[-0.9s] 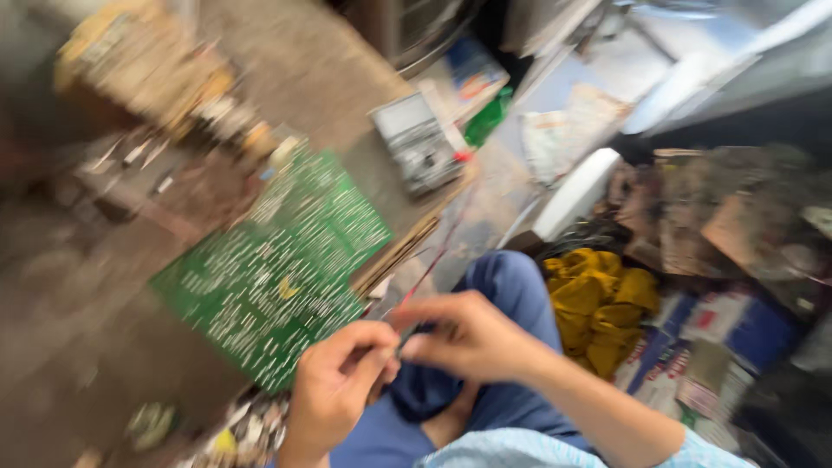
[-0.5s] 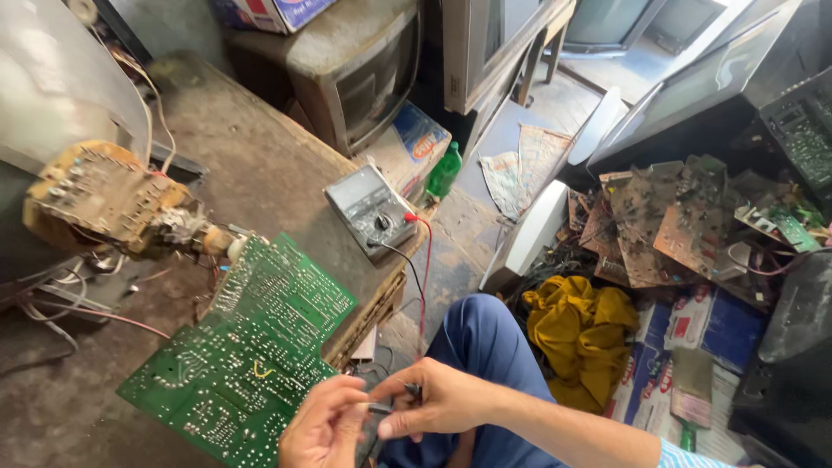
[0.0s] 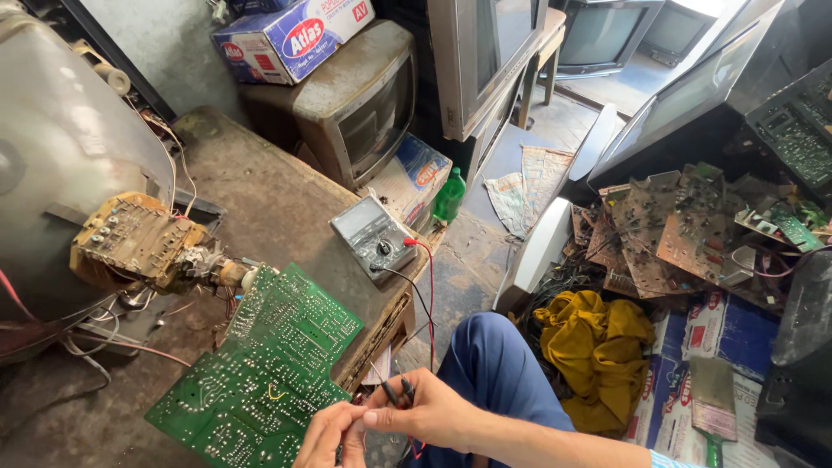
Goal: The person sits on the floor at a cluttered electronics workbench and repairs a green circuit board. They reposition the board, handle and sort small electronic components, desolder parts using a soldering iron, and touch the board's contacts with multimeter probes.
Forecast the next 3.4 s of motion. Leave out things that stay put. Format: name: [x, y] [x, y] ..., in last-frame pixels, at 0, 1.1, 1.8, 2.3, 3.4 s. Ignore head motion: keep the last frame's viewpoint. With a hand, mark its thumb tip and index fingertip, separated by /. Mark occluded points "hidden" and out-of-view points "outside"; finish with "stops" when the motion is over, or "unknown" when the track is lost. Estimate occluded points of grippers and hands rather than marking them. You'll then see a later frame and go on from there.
pair of multimeter probes: [399, 393] [424, 391] [411, 374] [403, 360] [403, 415]
tiny wire-lead electronic component: [361, 411] hidden [380, 406] [357, 382] [367, 399]
left hand: [359, 415]/[358, 407] [373, 413]/[379, 412] [367, 409]/[372, 405] [362, 401]/[360, 390] [365, 405]/[360, 397]
right hand: [370, 418]/[367, 421] [403, 411]/[403, 419] [392, 400]/[393, 404] [388, 376]/[372, 371] [384, 427]/[408, 447]

